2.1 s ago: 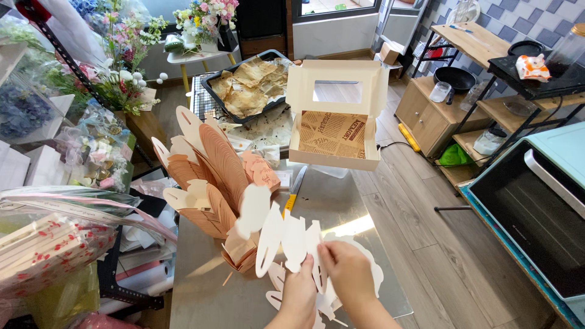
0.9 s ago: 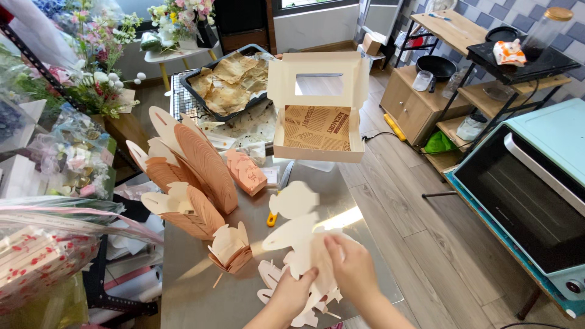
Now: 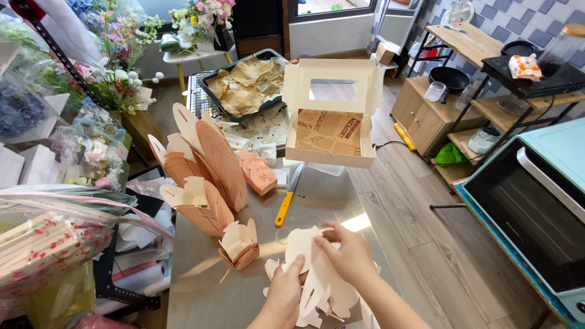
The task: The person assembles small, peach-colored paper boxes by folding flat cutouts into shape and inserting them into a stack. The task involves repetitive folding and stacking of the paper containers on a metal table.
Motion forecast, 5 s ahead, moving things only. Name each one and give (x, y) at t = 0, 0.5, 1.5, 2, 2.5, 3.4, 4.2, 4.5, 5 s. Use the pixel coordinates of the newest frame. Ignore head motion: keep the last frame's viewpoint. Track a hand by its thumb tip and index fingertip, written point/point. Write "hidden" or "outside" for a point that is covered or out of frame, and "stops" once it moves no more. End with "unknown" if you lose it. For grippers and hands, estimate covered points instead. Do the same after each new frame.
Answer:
peach paper box cutout: (320, 270) (322, 285) (323, 277) (322, 270) (317, 260) (313, 265) (308, 292) (309, 296) (318, 289)
left hand: (300, 257)/(306, 254) (306, 259)/(312, 260) (316, 279)/(314, 259) (311, 257)/(311, 257) (304, 241)/(308, 241) (304, 249)/(308, 247) (316, 275)/(297, 266) (313, 279)/(306, 258) (311, 275)/(307, 257)
right hand: (320, 241)/(328, 225) (314, 246)/(309, 233) (338, 254)/(332, 246) (336, 252)/(330, 240) (343, 258)/(338, 247) (333, 260)/(329, 246) (317, 275)/(336, 269) (319, 277)/(338, 275) (323, 262)/(340, 267)

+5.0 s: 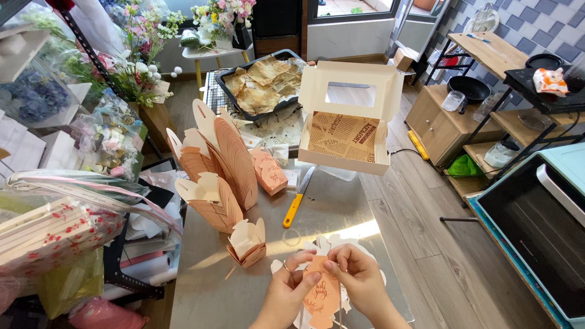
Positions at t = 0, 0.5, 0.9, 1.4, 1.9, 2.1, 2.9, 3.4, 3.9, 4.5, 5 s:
peach paper box cutout: (321, 291) (312, 286) (335, 298) outside outside outside outside outside outside outside outside
left hand: (315, 276)/(312, 258) (306, 264)/(310, 261) (333, 274)/(342, 276) outside outside outside outside outside outside outside outside
right hand: (328, 265)/(345, 271) (329, 257)/(320, 249) (367, 276)/(361, 266) outside outside outside unknown

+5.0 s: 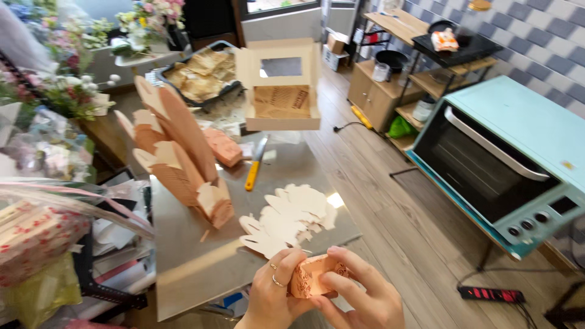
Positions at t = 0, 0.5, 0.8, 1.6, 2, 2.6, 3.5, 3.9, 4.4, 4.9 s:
peach paper box cutout: (315, 276) (242, 211) (199, 187) stops
peach paper box cutout: (285, 219) (285, 219) (285, 219) (285, 219) (274, 212) (281, 199) (273, 183) (287, 192) (253, 180) (254, 173)
short stack of peach paper boxes: (216, 206) (216, 206) (216, 206) (204, 204) (211, 203) stops
left hand: (327, 295)/(301, 252) (227, 217)/(221, 211) (216, 223)/(183, 211) (220, 213)/(192, 207) (262, 238)/(244, 222) (276, 221)/(242, 199) (271, 191)/(267, 172) (267, 188)/(279, 186) (272, 193)/(275, 192) (272, 193)/(278, 192)
right hand: (315, 293)/(327, 277) (238, 223)/(246, 184) (216, 177)/(192, 171) (287, 205)/(293, 175) (294, 208)/(305, 186) (298, 179)/(297, 171) (287, 187)/(282, 183) (285, 183)/(282, 177) (279, 181)/(286, 184) (278, 177)/(283, 170)

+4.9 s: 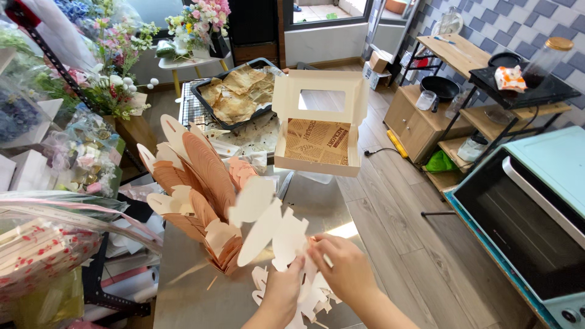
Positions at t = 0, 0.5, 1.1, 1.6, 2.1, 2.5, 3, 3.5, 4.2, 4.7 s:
peach paper box cutout: (285, 238) (292, 251) (295, 269) (296, 276) (311, 299) (302, 261) (320, 302) (311, 298) (305, 292) (304, 293)
left hand: (302, 256)/(308, 254) (312, 283)/(312, 272) (284, 254)/(298, 249) (292, 265)/(303, 260) (288, 261)/(299, 260) (254, 256)/(281, 241) (307, 312)/(300, 296) (303, 301)/(302, 295) (296, 275)/(303, 273) (298, 274)/(299, 270)
right hand: (312, 248)/(319, 238) (313, 254)/(315, 246) (306, 260)/(311, 255) (300, 266)/(302, 255) (303, 262)/(297, 247) (343, 276)/(337, 274) (332, 293)/(326, 275) (331, 277)/(323, 266) (335, 292)/(326, 277) (333, 288)/(321, 265)

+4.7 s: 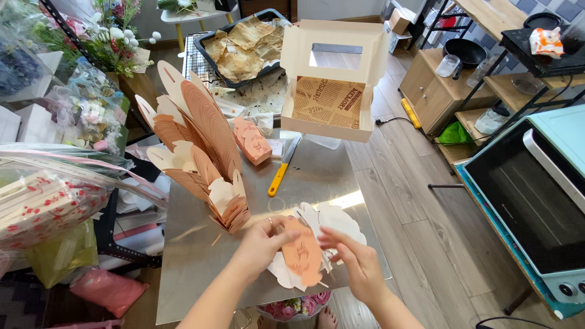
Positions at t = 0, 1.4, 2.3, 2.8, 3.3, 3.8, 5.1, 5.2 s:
peach paper box cutout: (303, 251) (301, 236) (212, 191) (216, 201) (227, 211) (224, 216) (214, 207) (214, 207)
peach paper box cutout: (336, 224) (336, 224) (336, 224) (336, 224) (336, 224) (336, 224) (302, 246) (303, 240)
short stack of peach paper boxes: (235, 217) (235, 217) (235, 217) (225, 223) (229, 230) (223, 231) (222, 220) (222, 220)
left hand: (298, 233)/(299, 229) (314, 244)/(296, 227) (248, 235)/(201, 214) (244, 227)/(224, 207) (252, 230)/(227, 207) (251, 231)/(228, 204) (300, 244)/(305, 241) (300, 242)/(309, 238)
right hand: (332, 247)/(321, 226) (309, 227)/(305, 221) (225, 178)/(210, 173) (229, 217)/(225, 188) (253, 215)/(249, 216) (249, 221)/(242, 224) (320, 220)/(318, 207) (316, 240)/(312, 220)

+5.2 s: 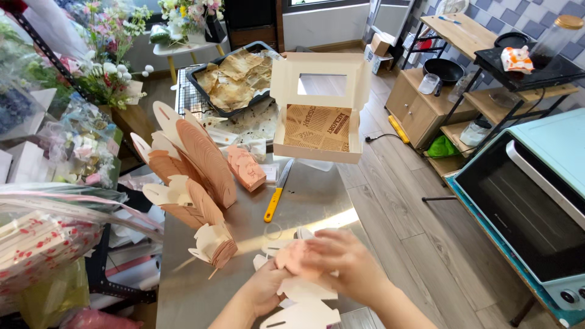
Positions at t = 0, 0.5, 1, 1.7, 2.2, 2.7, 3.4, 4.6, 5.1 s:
peach paper box cutout: (300, 270) (321, 279) (299, 246) (283, 237) (280, 240) (283, 243) (302, 256) (307, 276) (311, 244)
left hand: (299, 267)/(308, 263) (303, 272)/(310, 256) (304, 255)/(309, 251) (278, 241)/(285, 234) (284, 250)/(276, 240) (294, 252)/(298, 243) (269, 240)/(281, 231) (281, 242)/(290, 236) (259, 238)/(280, 219)
right hand: (315, 265)/(309, 245) (323, 265)/(314, 260) (312, 250)/(316, 240) (315, 252)/(320, 239) (309, 239)/(313, 234) (306, 244)/(305, 229) (312, 239)/(314, 229) (297, 241)/(286, 226) (336, 235)/(334, 236)

